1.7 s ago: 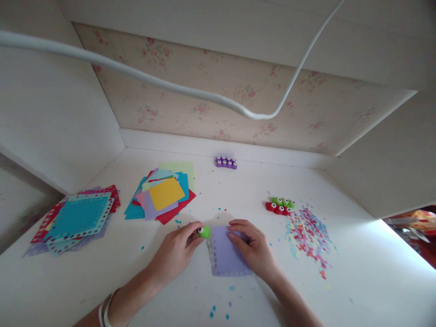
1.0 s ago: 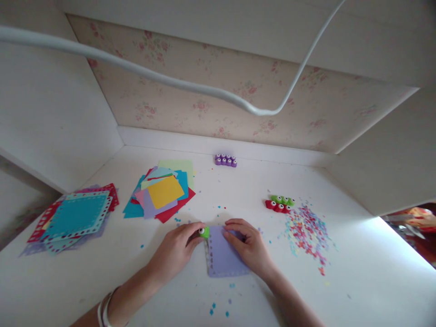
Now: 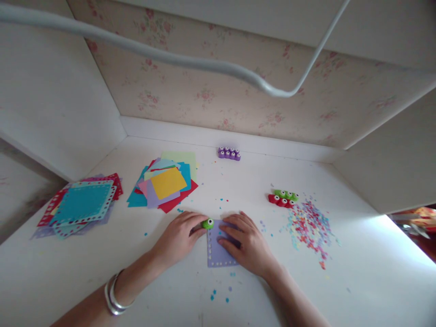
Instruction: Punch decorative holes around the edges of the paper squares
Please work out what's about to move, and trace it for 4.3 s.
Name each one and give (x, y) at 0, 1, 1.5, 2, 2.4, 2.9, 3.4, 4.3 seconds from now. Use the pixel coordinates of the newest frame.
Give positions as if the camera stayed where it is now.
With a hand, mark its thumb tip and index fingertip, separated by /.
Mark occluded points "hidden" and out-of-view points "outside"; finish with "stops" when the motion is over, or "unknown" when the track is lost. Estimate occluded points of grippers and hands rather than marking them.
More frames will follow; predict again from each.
green craft punch: (208, 223) (210, 224) (209, 227) (189, 217) (201, 235) (226, 238) (276, 188) hidden
left hand: (207, 228)/(211, 220) (212, 220)/(213, 222) (211, 223)/(209, 224) (190, 220)/(191, 216) (197, 236)/(202, 215) (217, 245)/(219, 226) (209, 242)/(216, 232) (210, 259)/(219, 260)
right hand: (222, 241)/(218, 231) (222, 242)/(219, 230) (223, 242)/(219, 231) (222, 242)/(219, 231) (221, 245)/(216, 225) (233, 238)/(227, 235) (279, 184)/(278, 185) (242, 160)/(243, 155)

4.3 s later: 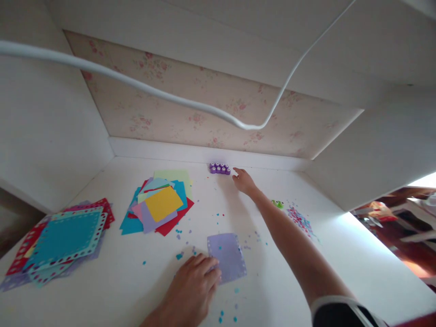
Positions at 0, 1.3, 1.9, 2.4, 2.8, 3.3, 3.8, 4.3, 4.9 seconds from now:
lavender paper square: (226, 257) (218, 247) (222, 244) (221, 243) (220, 235) (218, 233) (218, 235) stops
purple craft punch: (232, 173) (198, 243) (194, 242) (193, 239) (195, 242) (196, 241) (198, 244) (201, 247) (201, 248)
left hand: (214, 277)/(223, 277) (198, 252)/(199, 232) (195, 244)/(198, 236) (194, 244)/(197, 234) (195, 246)/(198, 235) (195, 246)/(197, 235) (197, 248)/(200, 236) (196, 252)/(205, 240) (197, 252)/(206, 241)
right hand: (232, 174)/(233, 170) (210, 244)/(206, 226) (227, 236)/(225, 233) (224, 243)/(220, 230) (220, 249)/(213, 247) (220, 251)/(213, 251) (219, 255)/(212, 254) (220, 246)/(213, 235) (219, 246)/(212, 234)

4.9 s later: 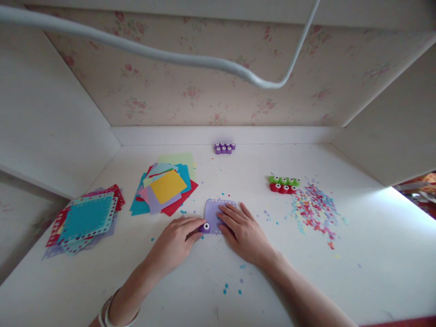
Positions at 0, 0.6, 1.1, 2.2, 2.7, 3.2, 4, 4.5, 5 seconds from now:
purple craft punch: (204, 228) (206, 229) (206, 230) (217, 232) (248, 202) (299, 170) (290, 176) stops
left hand: (201, 231)/(209, 222) (208, 224)/(211, 226) (208, 224)/(204, 228) (212, 232)/(214, 213) (210, 230)/(213, 222) (207, 230)/(213, 224) (203, 231)/(210, 228) (193, 235)/(213, 229) (203, 233)/(217, 221)
right hand: (223, 227)/(215, 215) (222, 227)/(215, 216) (223, 228)/(215, 217) (223, 238)/(214, 223) (252, 198)/(246, 194) (299, 167)/(299, 167) (288, 164)/(289, 165) (233, 157)/(234, 151) (229, 155)/(230, 152)

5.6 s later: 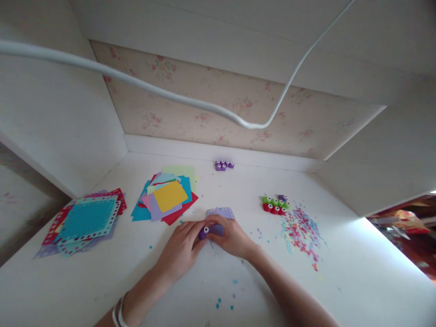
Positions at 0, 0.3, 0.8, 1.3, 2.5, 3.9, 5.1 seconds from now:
lavender paper square: (221, 223) (222, 223) (227, 220) (234, 213) (224, 223) (219, 229) (219, 229)
left hand: (204, 238)/(209, 223) (202, 234)/(208, 223) (201, 233)/(207, 223) (201, 234)/(204, 226) (202, 234)/(205, 226) (205, 239)/(210, 231) (211, 233)/(214, 232)
right hand: (210, 235)/(205, 222) (227, 226)/(224, 211) (237, 218)/(235, 208) (241, 215)/(240, 209) (231, 222)/(228, 217) (224, 234)/(219, 225) (224, 233)/(219, 225)

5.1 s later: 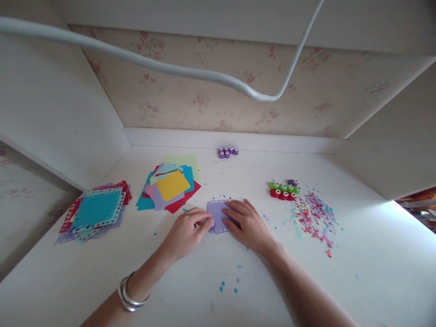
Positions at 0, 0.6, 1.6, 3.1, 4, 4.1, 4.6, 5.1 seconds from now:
purple craft punch: (210, 223) (208, 224) (204, 226) hidden (285, 181) stops
purple craft punch: (227, 154) (227, 154) (227, 154) (227, 154) (223, 168) (218, 178) (202, 225) (200, 217)
left hand: (211, 221)/(215, 219) (212, 223)/(210, 226) (208, 229)/(210, 212) (204, 230)/(212, 227) (201, 225)/(210, 218) (200, 223)/(207, 215) (202, 227)/(207, 215) (200, 220)/(203, 213)
right hand: (226, 221)/(221, 212) (227, 221)/(221, 212) (210, 230)/(202, 219) (265, 169)/(262, 170) (225, 170)/(226, 165) (222, 180)/(222, 173) (209, 229)/(204, 223) (221, 228)/(215, 220)

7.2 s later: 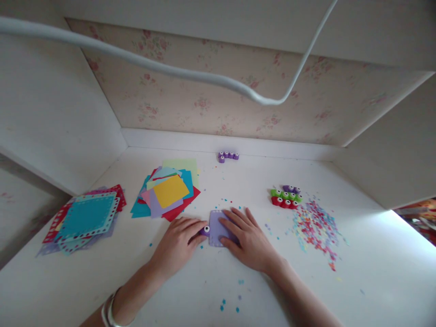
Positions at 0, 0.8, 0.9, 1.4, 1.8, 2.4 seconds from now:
left hand: (205, 236)/(209, 225) (204, 232)/(210, 225) (205, 232)/(210, 227) (204, 233)/(210, 227) (209, 223)/(211, 226) (212, 224)/(204, 231)

